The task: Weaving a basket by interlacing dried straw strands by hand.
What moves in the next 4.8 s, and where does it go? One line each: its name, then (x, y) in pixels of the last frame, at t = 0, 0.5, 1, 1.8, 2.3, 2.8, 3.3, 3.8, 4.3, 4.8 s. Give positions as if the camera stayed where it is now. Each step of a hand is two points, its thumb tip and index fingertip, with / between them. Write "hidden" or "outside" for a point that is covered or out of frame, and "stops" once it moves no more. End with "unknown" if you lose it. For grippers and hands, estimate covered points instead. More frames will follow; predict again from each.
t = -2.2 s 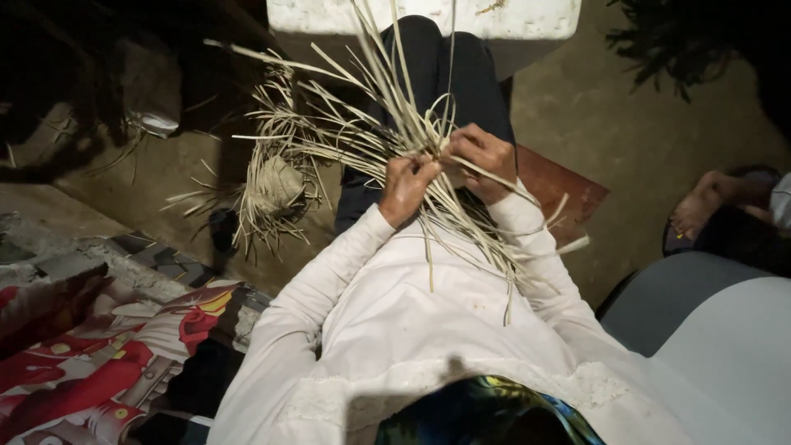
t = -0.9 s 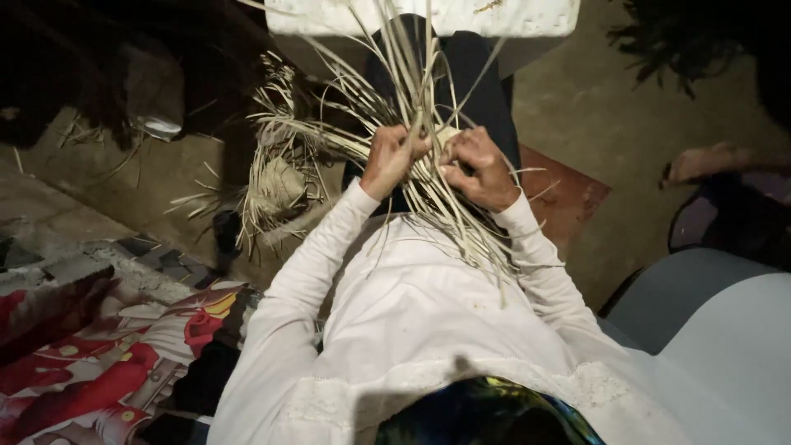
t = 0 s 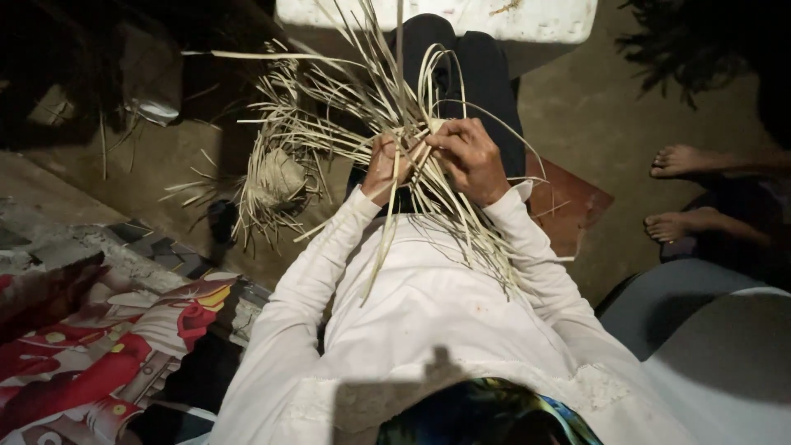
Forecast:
partly woven straw basket with loose strands: (428, 140) (428, 141) (436, 143) (442, 142) (443, 142) (410, 141) (417, 140) (403, 139) (457, 136) (442, 139)
left hand: (420, 159)/(425, 148) (433, 147)/(424, 160) (444, 168)/(445, 162) (437, 156)/(443, 153) (442, 156)/(436, 133) (416, 163)/(406, 149) (418, 145)/(398, 153) (364, 118)/(360, 156) (129, 97)/(153, 85) (426, 165)/(409, 166)
right hand: (432, 151)/(428, 142) (434, 150)/(435, 146) (450, 135)/(450, 140) (452, 137)/(454, 144) (451, 139)/(452, 142) (421, 142)/(423, 139) (428, 148)/(430, 147) (398, 162)/(390, 154) (445, 167)/(440, 151) (446, 161)/(439, 143)

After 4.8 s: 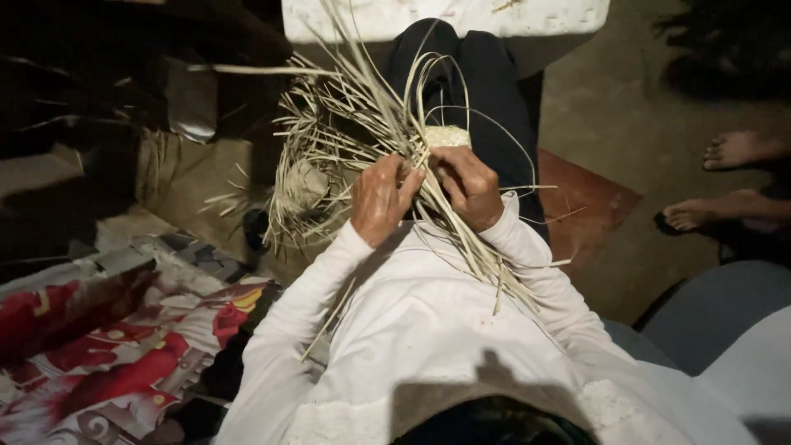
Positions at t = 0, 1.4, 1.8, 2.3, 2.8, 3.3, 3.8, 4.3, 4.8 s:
partly woven straw basket with loose strands: (435, 147) (428, 153) (420, 163) (421, 162) (427, 158) (425, 167) (431, 159) (428, 162) (426, 164)
left hand: (421, 174)/(404, 175) (415, 177)/(416, 179) (414, 176)/(417, 173) (415, 181)/(417, 177) (419, 179)/(420, 175) (418, 183)/(422, 182) (425, 175)/(419, 184) (423, 177)/(430, 176) (428, 175)/(429, 188)
right hand: (439, 170)/(430, 152) (425, 163)/(431, 159) (433, 196)/(421, 175) (417, 179)/(426, 177) (414, 196)/(419, 193) (420, 166)/(417, 158) (430, 188)/(433, 182) (424, 165)/(431, 169) (422, 187)/(433, 164)

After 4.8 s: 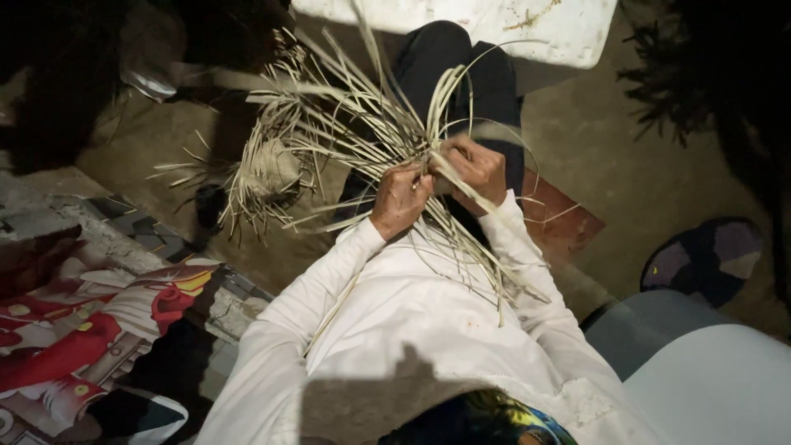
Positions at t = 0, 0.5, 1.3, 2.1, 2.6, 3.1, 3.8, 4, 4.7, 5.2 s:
left hand: (432, 173)/(430, 187) (427, 165)/(424, 185) (435, 170)/(428, 178) (436, 170)/(416, 168) (439, 169)/(422, 157) (437, 170)/(418, 165) (436, 171)/(418, 153) (435, 167)/(415, 152) (446, 172)/(426, 172) (440, 169)/(422, 158)
right hand: (435, 184)/(442, 164) (433, 180)/(444, 180) (433, 179)/(443, 176) (444, 169)/(443, 163) stops

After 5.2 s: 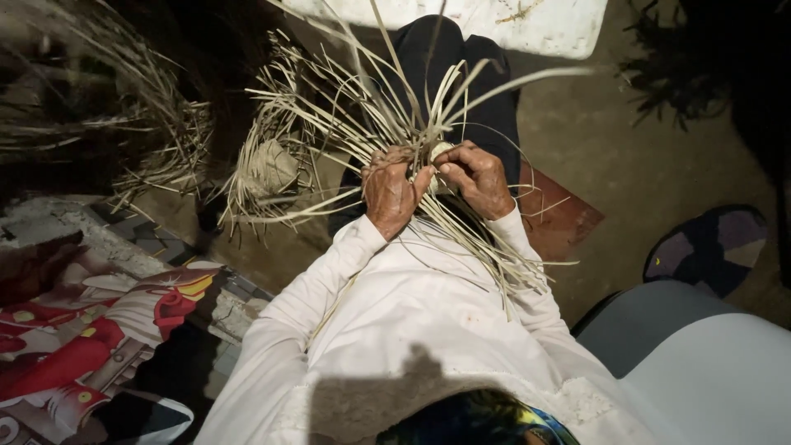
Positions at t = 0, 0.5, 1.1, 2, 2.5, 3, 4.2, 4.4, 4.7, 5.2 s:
left hand: (435, 168)/(417, 158) (439, 169)/(424, 164) (434, 170)/(426, 161) (433, 175)/(417, 165) (432, 173)/(418, 166) (431, 166)/(409, 152) (442, 171)/(433, 166) (439, 168)/(433, 165) (432, 170)/(432, 160) (413, 169)/(411, 166)
right hand: (440, 167)/(439, 162) (439, 168)/(439, 165) (439, 168)/(437, 162) (436, 170)/(440, 166) (442, 160)/(436, 160) (435, 161)/(435, 159) (450, 163)/(440, 150) (449, 163)/(440, 150) (443, 165)/(437, 159) (522, 209)/(520, 185)

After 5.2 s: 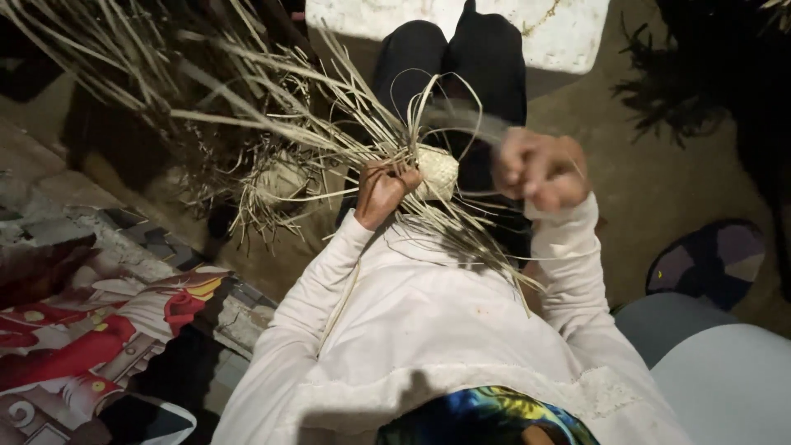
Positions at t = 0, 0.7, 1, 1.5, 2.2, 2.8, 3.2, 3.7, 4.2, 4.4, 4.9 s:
left hand: (417, 176)/(415, 172) (421, 173)/(431, 165) (438, 163)/(421, 186) (411, 188)/(401, 201) (414, 188)/(416, 186) (413, 180)/(414, 185) (416, 187)/(411, 179) (409, 177)/(413, 178) (423, 181)/(415, 182) (414, 181)/(410, 193) (422, 173)/(415, 189)
right hand: (523, 208)/(520, 185) (436, 183)/(428, 172) (433, 184)/(426, 183) (432, 184)/(427, 167) (434, 197)/(415, 172) (444, 217)/(420, 193) (417, 176)/(419, 175) (437, 203)/(418, 180) (418, 176)/(422, 168) (418, 168)/(422, 166) (427, 194)/(426, 188)

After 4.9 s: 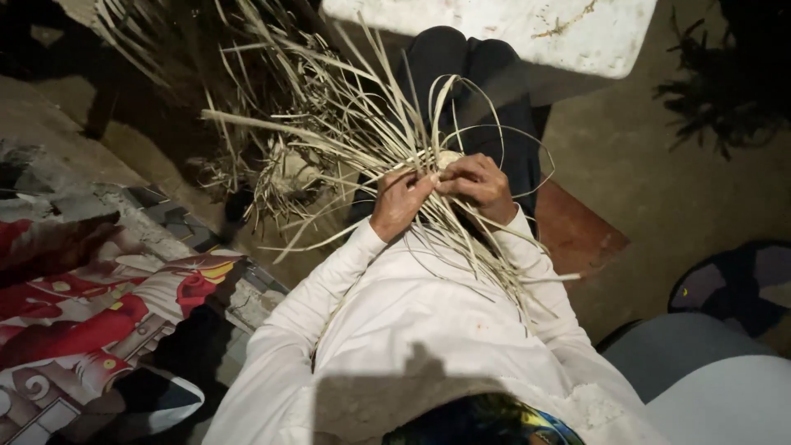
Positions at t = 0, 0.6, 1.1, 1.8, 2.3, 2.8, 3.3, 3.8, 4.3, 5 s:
left hand: (437, 174)/(429, 190) (432, 182)/(428, 186) (428, 174)/(423, 185) (427, 181)/(429, 181) (422, 177)/(422, 176) (437, 177)/(428, 174) (438, 177)/(438, 175) (432, 172)/(419, 147) (425, 153)/(421, 157) (440, 172)/(394, 135)
right hand: (440, 197)/(440, 189) (441, 164)/(446, 161) (441, 181)/(446, 179) (439, 165)/(436, 161) (457, 194)/(459, 204) (449, 173)/(445, 165) (439, 174)/(439, 166) (462, 184)/(466, 182) (445, 174)/(440, 169) (448, 194)/(430, 177)

